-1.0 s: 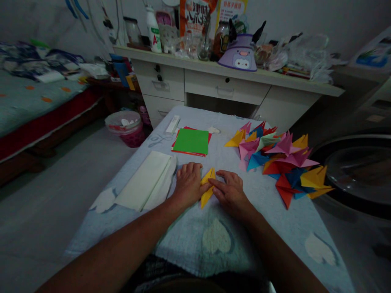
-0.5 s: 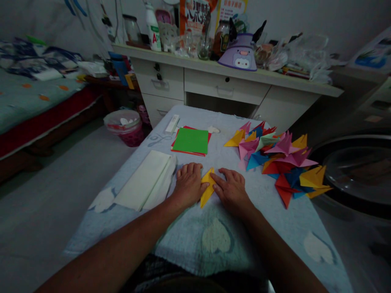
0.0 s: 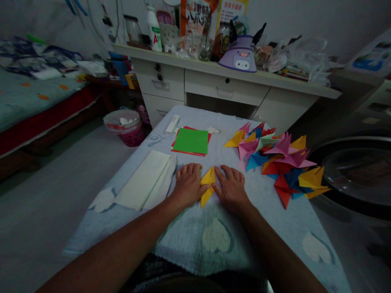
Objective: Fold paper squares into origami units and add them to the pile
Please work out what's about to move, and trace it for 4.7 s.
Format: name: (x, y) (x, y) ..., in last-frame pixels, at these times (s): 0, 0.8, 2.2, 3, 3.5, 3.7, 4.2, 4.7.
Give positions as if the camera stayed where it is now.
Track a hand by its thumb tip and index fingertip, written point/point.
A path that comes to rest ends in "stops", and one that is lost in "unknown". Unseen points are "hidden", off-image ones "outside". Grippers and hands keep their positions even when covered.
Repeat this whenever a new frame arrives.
left hand: (207, 185)/(202, 170) (207, 186)/(206, 180) (205, 182)/(205, 184) (203, 180)/(206, 183) (206, 183)/(204, 179) (205, 182)/(202, 176) (208, 184)/(207, 179) (218, 187)/(214, 187)
right hand: (214, 183)/(214, 169) (213, 183)/(213, 170) (214, 186)/(212, 187) (215, 183)/(215, 183) (212, 184)/(216, 180) (216, 185)/(217, 178) (215, 184)/(218, 175) (219, 180)/(220, 183)

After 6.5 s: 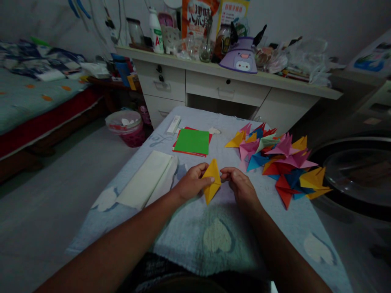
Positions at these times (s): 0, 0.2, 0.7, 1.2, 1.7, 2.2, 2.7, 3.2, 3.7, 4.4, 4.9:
yellow folded origami paper: (212, 180) (211, 174) (212, 172) (223, 173) (224, 181) (215, 186) (214, 178) stops
left hand: (217, 180)/(215, 174) (212, 174)/(211, 170) (210, 173)/(207, 168) (217, 179)/(212, 174) (211, 179)/(218, 174) (206, 184)/(211, 185) (210, 184)/(208, 185) (208, 182)/(206, 180) (210, 183)/(211, 181) (205, 183)/(207, 177) (206, 184)/(208, 175)
right hand: (231, 172)/(222, 172) (219, 183)/(217, 174) (223, 179)/(226, 180) (220, 180)/(220, 177) (223, 182)/(224, 180) (224, 188)/(217, 186) (220, 185)/(217, 184) (219, 180)/(221, 183) (215, 182)/(220, 182) (222, 182)/(222, 178) (226, 180)/(220, 178)

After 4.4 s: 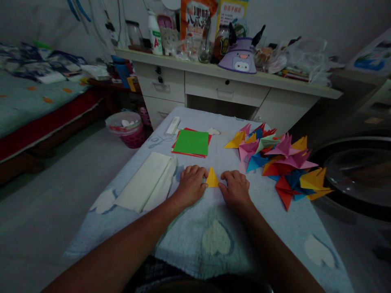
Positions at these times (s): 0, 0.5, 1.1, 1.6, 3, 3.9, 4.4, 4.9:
yellow folded origami paper: (212, 179) (213, 180) (214, 188) stops
left hand: (205, 184)/(207, 179) (205, 185)/(208, 176) (208, 185)/(208, 181) (212, 186)/(213, 183) (215, 183)/(219, 186) (219, 185)/(219, 187) stops
right hand: (221, 184)/(221, 179) (225, 181)/(219, 179) (221, 187)/(220, 182) (219, 186)/(218, 185) (220, 184)/(219, 183) (222, 183)/(223, 187) stops

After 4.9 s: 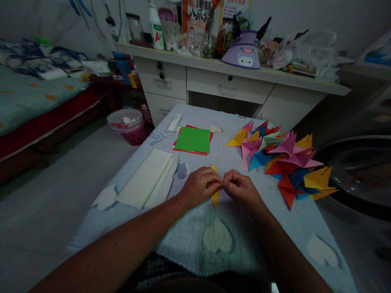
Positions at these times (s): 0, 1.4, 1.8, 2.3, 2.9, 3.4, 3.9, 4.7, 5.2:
right hand: (223, 182)/(225, 187) (224, 184)/(225, 186) (223, 183)/(226, 187) (226, 183)/(226, 178) (225, 182)/(223, 182) (224, 182)/(222, 181) (224, 181)/(225, 184) (224, 181)/(224, 185) (224, 183)/(224, 187)

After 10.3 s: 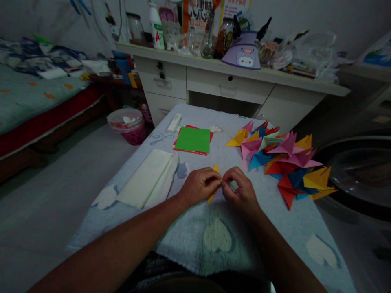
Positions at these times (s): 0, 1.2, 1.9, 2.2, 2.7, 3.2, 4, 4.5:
left hand: (219, 182)/(222, 183) (218, 181)/(221, 182) (219, 181)/(220, 178) (216, 181)/(219, 175) (212, 181)/(219, 179) (205, 184)/(213, 175) (215, 180)/(215, 168) (217, 183)/(219, 171)
right hand: (224, 182)/(224, 184) (223, 184)/(222, 184) (220, 182)/(220, 183) (222, 180)/(223, 180) (223, 180)/(222, 183) (219, 185)/(219, 183) (230, 180)/(224, 178) (225, 185)/(219, 178)

